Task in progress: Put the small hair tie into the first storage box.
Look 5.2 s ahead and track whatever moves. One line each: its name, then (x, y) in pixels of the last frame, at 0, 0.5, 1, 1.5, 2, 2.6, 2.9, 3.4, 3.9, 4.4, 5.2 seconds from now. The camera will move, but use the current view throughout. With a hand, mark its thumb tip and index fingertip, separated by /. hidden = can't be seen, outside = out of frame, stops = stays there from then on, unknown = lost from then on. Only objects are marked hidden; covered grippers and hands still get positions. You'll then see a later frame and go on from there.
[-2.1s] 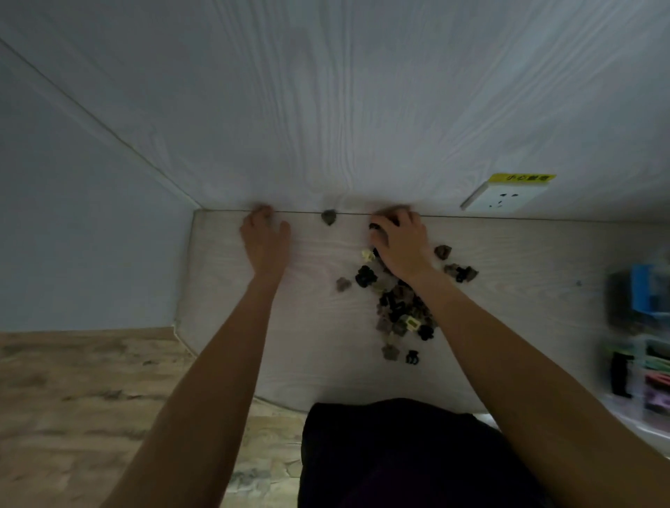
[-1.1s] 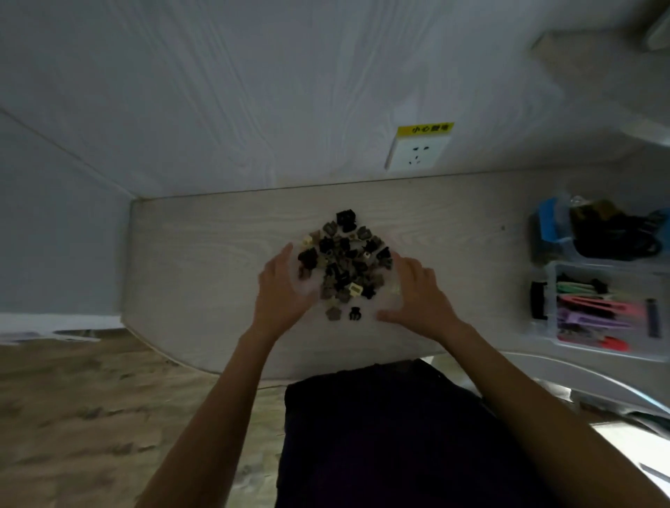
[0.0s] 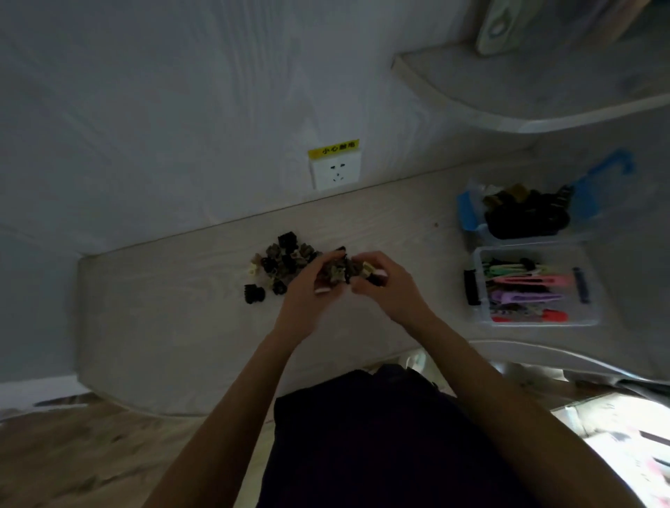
bunch of small dark hair clips: (345, 271) (510, 200) (525, 196) hidden hidden hidden hidden hidden hidden hidden hidden
bunch of small dark hair clips: (283, 270) (283, 270) (283, 270) (299, 268) (297, 278) (338, 278) (349, 279) (515, 205) (537, 203) hidden hidden
bunch of small dark hair clips: hidden hidden hidden hidden hidden (291, 255) (291, 255) (291, 255) (291, 255) (291, 255) (307, 264)
left hand: (345, 283)/(346, 254) (505, 215)/(511, 181) (503, 226)/(525, 202) (311, 267)/(298, 248) (306, 292)/(276, 262) (339, 293)/(330, 271) (360, 291)/(352, 270) (543, 223)/(529, 193) (556, 214)/(558, 185) (351, 273)/(336, 251) (313, 278)/(293, 257)
right hand: (350, 279)/(351, 262) (509, 210)/(517, 193) (540, 196)/(542, 175) (367, 269)/(361, 241) (299, 292)/(312, 253) (337, 285)/(346, 266) (355, 280)/(359, 267) (543, 211)/(552, 195) (577, 208)/(571, 170) (414, 266)/(404, 239) (315, 278)/(324, 249)

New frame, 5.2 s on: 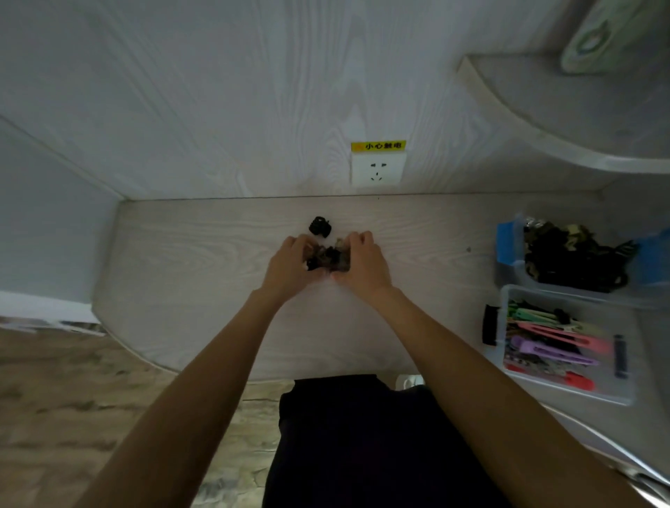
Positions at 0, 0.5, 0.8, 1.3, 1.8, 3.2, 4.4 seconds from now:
bunch of small dark hair clips: (327, 257) (340, 269) (348, 266) (522, 242) (598, 248) hidden hidden
black claw hair clip: (320, 226) (320, 226) (320, 226) (320, 226) (320, 226) (338, 272) hidden
tiny brown and cream hair clip: hidden hidden hidden (359, 266) (359, 266) (381, 277) hidden
left hand: (329, 272)/(314, 247) (341, 277)/(337, 255) (343, 276)/(344, 253) (524, 254)/(531, 227) (556, 263)/(564, 233) (340, 275)/(343, 263) (536, 257)/(543, 227)
right hand: (330, 273)/(347, 246) (341, 279)/(346, 255) (351, 272)/(352, 263) (540, 249)/(542, 235) (655, 230)/(652, 218) (384, 276)/(372, 270) (590, 274)/(580, 250)

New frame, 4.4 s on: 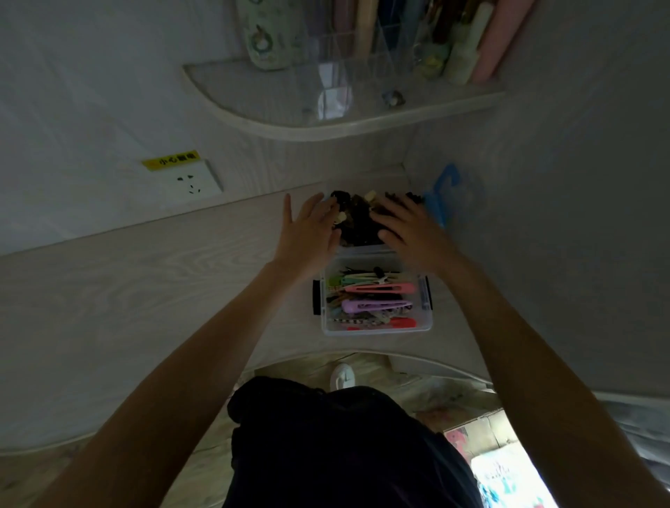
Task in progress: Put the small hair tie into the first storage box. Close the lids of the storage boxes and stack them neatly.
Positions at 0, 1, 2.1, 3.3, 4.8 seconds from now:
clear box with blue latches: (363, 221) (363, 221) (363, 221) (366, 220) (348, 223)
clear lid with blue handle: (453, 191) (453, 191) (453, 191) (453, 194) (351, 207)
left hand: (337, 228)/(338, 201) (375, 230)/(380, 224) (339, 236)/(332, 211) (320, 236)/(307, 207) (311, 222)/(289, 204)
right hand: (380, 231)/(373, 213) (427, 218)/(416, 208) (374, 234)/(375, 230) (445, 216)/(446, 198) (397, 209)/(401, 193)

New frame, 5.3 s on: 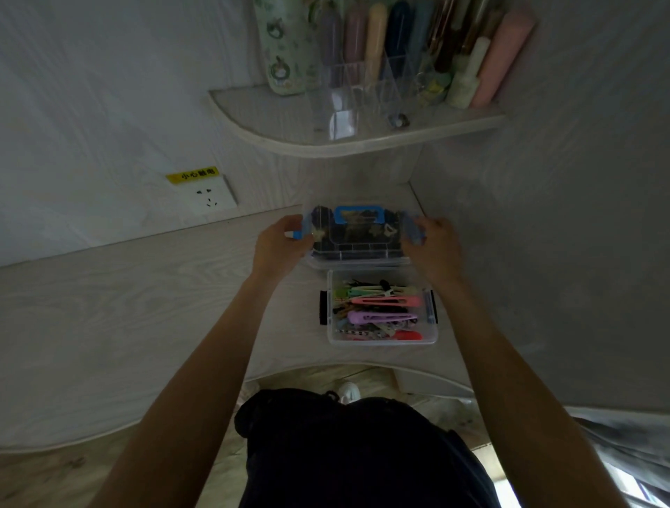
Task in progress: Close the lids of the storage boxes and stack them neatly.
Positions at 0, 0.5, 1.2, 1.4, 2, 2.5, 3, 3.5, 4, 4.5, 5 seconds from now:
clear lid with blue handle: (358, 227) (357, 228) (360, 229) (360, 229) (352, 242) stops
clear box with black latches and colorful clips: (380, 310) (380, 310) (380, 310) (380, 310) (380, 310) (357, 322) (342, 329) (342, 329) (344, 327) (343, 328) (358, 259)
clear lid with bear sticker: hidden hidden hidden hidden hidden (455, 319) (341, 311) (343, 317) (344, 316) (343, 316) (359, 238)
left hand: (311, 236)/(300, 218) (311, 239)/(302, 214) (310, 233)/(302, 225) (311, 230)/(297, 220) (334, 300)/(323, 288) (313, 317)/(305, 300) (303, 327)/(292, 307) (304, 333)/(291, 303) (299, 327)/(296, 313) (299, 326)/(299, 312) (304, 275)/(296, 230)
right hand: (402, 239)/(410, 219) (393, 241)/(414, 223) (409, 232)/(416, 223) (413, 231)/(417, 225) (494, 315)/(497, 277) (468, 325)/(470, 306) (338, 358)/(330, 353) (379, 334)/(386, 312) (388, 330)/(399, 317) (381, 335)/(394, 310) (410, 279)/(427, 243)

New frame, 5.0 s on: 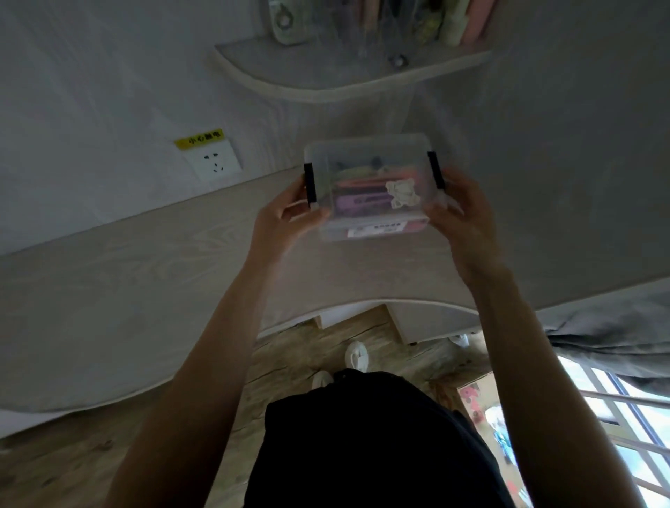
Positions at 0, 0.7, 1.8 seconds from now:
clear box with blue latches: (365, 193) (365, 193) (386, 163)
clear lid with blue handle: (366, 180) (366, 180) (391, 151)
clear box with black latches and colorful clips: (374, 195) (371, 170) (395, 130)
clear lid with bear sticker: (373, 176) (370, 149) (394, 115)
left hand: (330, 209)/(316, 172) (303, 188)/(301, 181) (356, 169)/(340, 161)
right hand: (423, 204)/(436, 170) (431, 197)/(429, 186) (420, 183)/(424, 149)

